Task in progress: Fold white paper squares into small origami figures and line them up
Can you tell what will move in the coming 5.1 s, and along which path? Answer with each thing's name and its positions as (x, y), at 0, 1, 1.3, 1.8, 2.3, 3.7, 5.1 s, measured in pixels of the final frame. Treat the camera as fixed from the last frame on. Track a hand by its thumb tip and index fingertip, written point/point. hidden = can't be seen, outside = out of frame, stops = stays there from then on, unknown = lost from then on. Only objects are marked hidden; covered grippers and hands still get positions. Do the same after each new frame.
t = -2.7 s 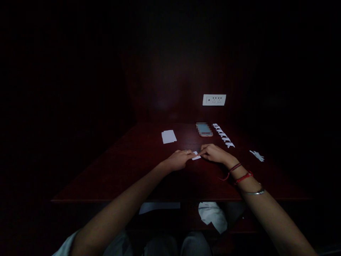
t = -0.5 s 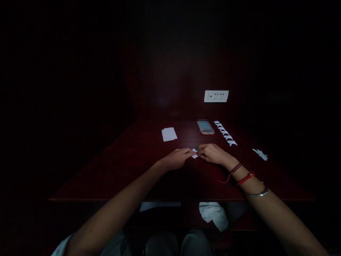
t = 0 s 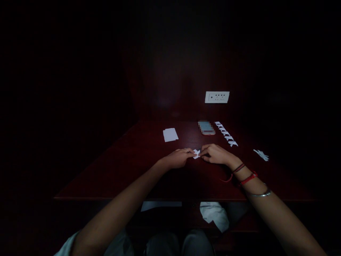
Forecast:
right hand: (204, 158)/(198, 157) (206, 152)/(200, 151) (205, 151)/(199, 151) (201, 153)/(196, 151) (199, 153)/(197, 152) (201, 154)/(200, 156) (206, 155)/(199, 156)

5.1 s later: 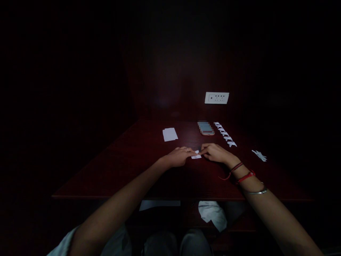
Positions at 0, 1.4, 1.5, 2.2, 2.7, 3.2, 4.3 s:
right hand: (205, 155)/(198, 156) (205, 151)/(198, 149) (202, 153)/(197, 151) (199, 152)/(199, 154) (200, 154)/(198, 156) (200, 153)/(199, 154) (201, 154)/(200, 154)

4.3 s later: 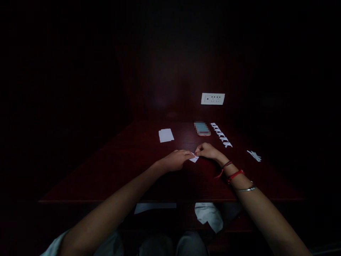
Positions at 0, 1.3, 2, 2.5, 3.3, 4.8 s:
small folded white origami paper: (194, 158) (193, 158) (194, 158) (194, 158) (190, 151) (189, 157)
left hand: (183, 161)/(197, 158) (182, 161)/(196, 158) (182, 161)/(195, 158) (182, 160)/(196, 157) (187, 154)/(191, 148) (182, 161)/(192, 160)
right hand: (197, 155)/(196, 155) (199, 154)/(199, 150) (197, 152)/(197, 149) (197, 153)/(197, 149) (195, 150)/(191, 150) (194, 162)/(190, 160)

